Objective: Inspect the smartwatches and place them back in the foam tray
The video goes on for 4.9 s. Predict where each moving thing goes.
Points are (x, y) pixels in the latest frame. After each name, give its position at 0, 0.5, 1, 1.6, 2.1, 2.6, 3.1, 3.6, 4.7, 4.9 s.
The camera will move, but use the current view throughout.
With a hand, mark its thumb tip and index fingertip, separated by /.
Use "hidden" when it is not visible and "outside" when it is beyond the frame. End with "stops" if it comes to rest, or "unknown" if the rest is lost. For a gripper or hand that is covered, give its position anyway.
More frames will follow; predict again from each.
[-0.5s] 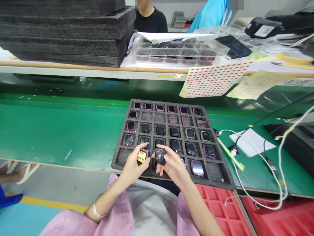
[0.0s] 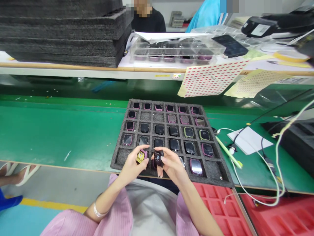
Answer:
left hand: (148, 158)/(148, 145) (148, 160)/(150, 147) (147, 158)/(147, 146) (146, 157)/(146, 145) (149, 159)/(144, 141) (141, 159)/(145, 146) (145, 162)/(144, 147) (147, 161)/(146, 149) (146, 163)/(147, 151) (146, 164)/(148, 154)
right hand: (161, 157)/(155, 148) (161, 157)/(155, 148) (161, 157)/(155, 148) (162, 157)/(156, 147) (163, 158)/(156, 146) (163, 161)/(158, 147) (163, 162)/(157, 146) (160, 161)/(155, 149) (158, 163)/(154, 150) (158, 164)/(153, 151)

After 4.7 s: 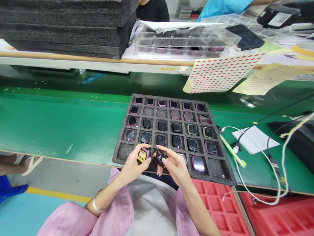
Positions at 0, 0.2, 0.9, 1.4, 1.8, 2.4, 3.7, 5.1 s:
purple smartwatch: (143, 155) (142, 158) (142, 156) (142, 156) (144, 155) (145, 157) (127, 150) (125, 152)
black smartwatch: (161, 157) (160, 158) (161, 158) (162, 158) (163, 157) (164, 158) (141, 155) (141, 155)
purple smartwatch: hidden hidden hidden hidden hidden hidden (158, 157) (165, 161)
black smartwatch: hidden hidden hidden hidden hidden hidden (176, 159) (186, 164)
left hand: (149, 159)/(150, 147) (149, 160)/(150, 150) (148, 159)/(149, 148) (148, 160)/(149, 149) (143, 154)/(147, 145) (144, 156)/(150, 146) (129, 147)/(132, 140) (169, 160)/(167, 161)
right hand: (162, 160)/(157, 146) (161, 160)/(156, 148) (162, 160)/(157, 147) (164, 160)/(159, 147) (167, 154)/(160, 146) (166, 158)/(161, 144) (164, 157)/(164, 152) (181, 163)/(181, 165)

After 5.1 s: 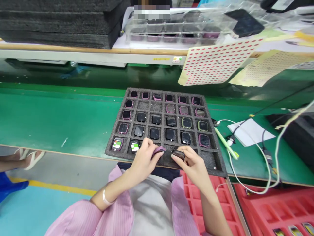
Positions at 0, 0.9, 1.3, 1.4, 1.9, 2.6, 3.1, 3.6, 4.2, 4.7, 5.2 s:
purple smartwatch: (158, 151) (159, 152) (155, 150) (156, 151) (156, 153) (156, 153) (156, 154) (156, 154) (154, 151) (155, 151) (151, 149)
black smartwatch: (179, 155) (177, 153) (176, 154) (176, 155) (174, 155) (174, 156) (173, 156) (174, 157) (177, 156) (175, 158) (172, 159)
left hand: (161, 151)/(160, 152) (163, 156)/(163, 146) (161, 155)/(160, 143) (161, 155)/(160, 142) (161, 157)/(162, 145) (160, 157)/(160, 143) (160, 158)/(161, 145) (160, 158)/(161, 145) (157, 158)/(155, 140) (155, 153)/(159, 140) (152, 151)/(154, 138)
right hand: (173, 154)/(174, 156) (180, 154)/(175, 144) (181, 154)/(173, 143) (181, 155)/(173, 145) (178, 157)/(171, 146) (177, 157)/(171, 145) (176, 158)/(171, 147) (177, 159)/(172, 147) (178, 160)/(176, 143) (176, 159)/(172, 142) (168, 167)/(171, 141)

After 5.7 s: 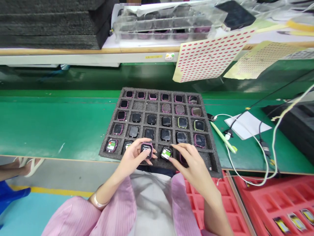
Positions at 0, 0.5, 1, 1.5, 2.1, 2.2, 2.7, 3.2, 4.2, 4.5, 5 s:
black foam compartment tray: (159, 127) (159, 127) (159, 127) (157, 138) stops
purple smartwatch: (146, 149) (148, 151) (144, 166) stops
black smartwatch: (166, 153) (166, 168) stops
purple smartwatch: (183, 158) (184, 157) (183, 159) (191, 172) (181, 153) (180, 152) (176, 156) (165, 157) (166, 163) stops
purple smartwatch: (118, 129) (118, 129) (118, 129) (118, 129) (115, 141) (115, 142) (122, 147) (140, 153) (144, 160) stops
left hand: (151, 149)/(151, 140) (154, 157)/(151, 137) (150, 167)/(148, 163) (145, 182)/(145, 175) (116, 142)/(116, 137) (118, 142)/(116, 136) (124, 144)/(126, 135) (147, 156)/(147, 142) (152, 164)/(152, 144) stops
right hand: (171, 157)/(170, 145) (183, 158)/(182, 150) (180, 157)/(184, 150) (188, 172)/(189, 164) (191, 155)/(186, 140) (189, 155)/(185, 140) (184, 155)/(178, 141) (172, 155)/(162, 142) (170, 161)/(162, 146) stops

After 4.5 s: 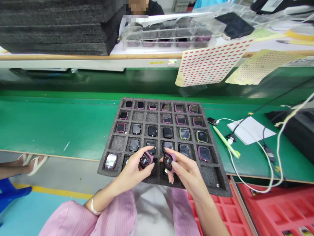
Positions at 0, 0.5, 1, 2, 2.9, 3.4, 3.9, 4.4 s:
purple smartwatch: (169, 161) (170, 160) (173, 159) (170, 162) (171, 165) (190, 175) (189, 178) (189, 178)
purple smartwatch: (146, 160) (145, 159) (141, 156) (147, 158) (147, 159) (145, 158) (136, 153) (118, 142)
left hand: (152, 164)/(153, 147) (152, 164)/(152, 145) (147, 159)/(147, 142) (145, 157)/(151, 145) (149, 161)/(152, 147) (151, 158)/(151, 148) (142, 152)/(142, 142) (122, 147)/(122, 134)
right hand: (172, 162)/(165, 148) (172, 162)/(165, 148) (177, 160)/(171, 147) (172, 160)/(168, 143) (168, 175)/(168, 149) (191, 184)/(189, 162) (202, 152)/(203, 146) (201, 160)/(204, 161)

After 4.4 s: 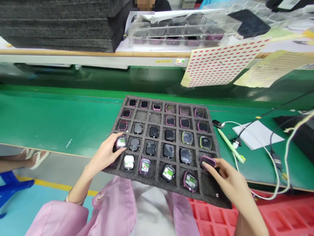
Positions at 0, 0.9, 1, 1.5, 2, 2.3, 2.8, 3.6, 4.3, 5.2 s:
purple smartwatch: (208, 163) (198, 145) (193, 139) (181, 136) (179, 137) (180, 139) (181, 139) (181, 139) (180, 139) (178, 142)
black smartwatch: (138, 128) (146, 136) (150, 131) (155, 132) (154, 133) (154, 133) (154, 136) (153, 135) (154, 132) (160, 138)
left hand: (125, 146)/(125, 134) (151, 133)/(150, 133) (157, 126)/(157, 125) (157, 136)/(160, 126) (156, 138)/(160, 128) (157, 139)/(161, 128) (159, 141)/(163, 129) (157, 140)/(161, 130) (158, 140)/(160, 125) (161, 142)/(167, 132)
right hand: (205, 163)/(208, 165) (201, 143)/(193, 133) (196, 137)/(188, 128) (183, 136)/(175, 129) (181, 139)/(174, 130) (182, 140)/(175, 131) (182, 140)/(175, 132) (182, 141)/(175, 132) (183, 140)/(174, 131) (176, 145)/(172, 135)

